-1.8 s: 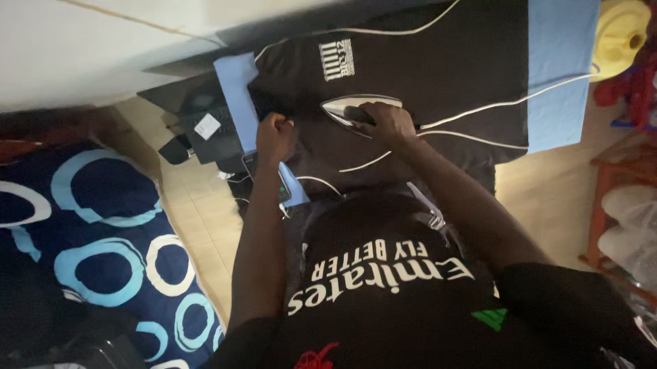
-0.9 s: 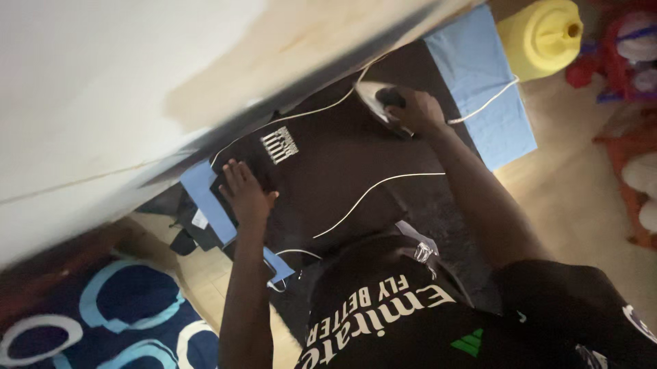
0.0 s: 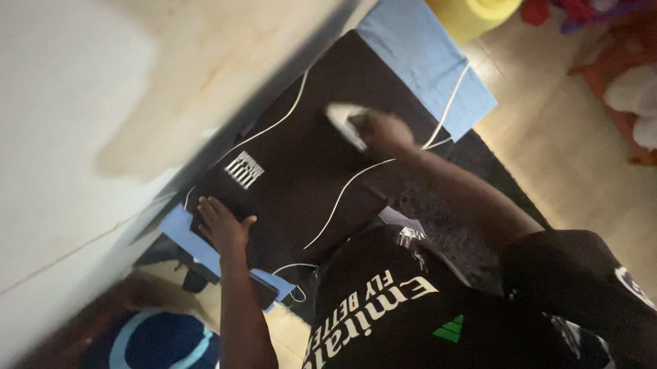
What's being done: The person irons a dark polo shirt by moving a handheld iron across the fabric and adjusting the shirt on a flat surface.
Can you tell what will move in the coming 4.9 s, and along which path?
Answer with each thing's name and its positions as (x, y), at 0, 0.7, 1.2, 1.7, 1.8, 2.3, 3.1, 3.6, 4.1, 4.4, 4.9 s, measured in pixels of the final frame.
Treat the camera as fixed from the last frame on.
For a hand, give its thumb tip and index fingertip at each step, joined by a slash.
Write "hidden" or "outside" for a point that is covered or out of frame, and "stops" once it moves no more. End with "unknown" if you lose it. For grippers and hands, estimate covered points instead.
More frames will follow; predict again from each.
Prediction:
clothes iron: (356, 125) (430, 108) (379, 182) (384, 173) (380, 165) (375, 182) (314, 197) (322, 214) (226, 269) (204, 307) (209, 272)
dark polo shirt with white piping: (308, 159) (308, 159) (306, 152) (290, 158) (285, 159) (268, 161) (264, 174) (272, 165) (284, 157) (289, 156) (281, 165)
left hand: (257, 218)/(208, 199) (326, 238)/(316, 231) (343, 254)/(336, 251) (310, 274)/(306, 263) (305, 267)/(301, 264) (302, 245)/(305, 244) (269, 269)/(277, 270) (256, 268)/(265, 278) (269, 267)/(274, 271) (273, 267)/(280, 270) (275, 272)/(278, 273)
right hand: (363, 136)/(363, 122) (425, 105)/(430, 95) (376, 189)/(368, 180) (385, 176)/(378, 173) (384, 173)/(379, 170) (384, 175)/(388, 168) (343, 162)/(335, 150) (359, 156)/(363, 141) (279, 207)/(271, 193) (250, 252)/(243, 235) (252, 231)/(247, 215)

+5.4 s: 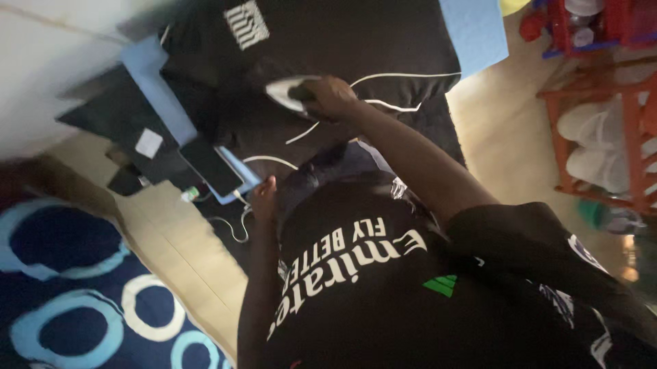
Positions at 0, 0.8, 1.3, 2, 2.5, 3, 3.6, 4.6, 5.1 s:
clothes iron: (298, 95) (436, 44) outside outside stops
dark polo shirt with white piping: (308, 67) (297, 48) (293, 50) (296, 52) (280, 58) (280, 58) (300, 49) (296, 56) (288, 59)
left hand: (275, 180)/(275, 183) (250, 163)/(250, 180) (265, 159)/(252, 170) (231, 163)/(229, 166) (240, 160)/(237, 168) (234, 167)/(234, 174) (249, 167)/(246, 173) (249, 178)/(249, 191) (245, 191)/(245, 201)
right hand: (307, 104)/(304, 85) (440, 45)/(444, 37) outside (434, 55)/(436, 43) (408, 99)/(403, 93) (422, 64)/(425, 63) (424, 69)/(426, 69) (430, 64)/(432, 56) (426, 80)/(433, 63)

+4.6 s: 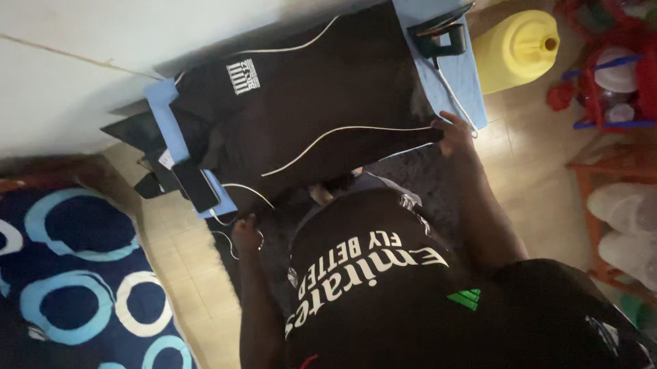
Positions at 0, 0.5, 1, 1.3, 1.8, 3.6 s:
dark polo shirt with white piping: (308, 103) (301, 104) (307, 107) (308, 111) (319, 116) (317, 112)
left hand: (254, 210)/(253, 222) (248, 222)/(248, 231) (244, 227)/(244, 235) (244, 228)/(242, 237) (266, 233)/(264, 234) (256, 113)/(218, 90)
right hand: (436, 117)/(438, 109) (432, 131)/(440, 115) (438, 140)/(444, 123) (442, 142)/(447, 124) (433, 151)/(441, 135) outside

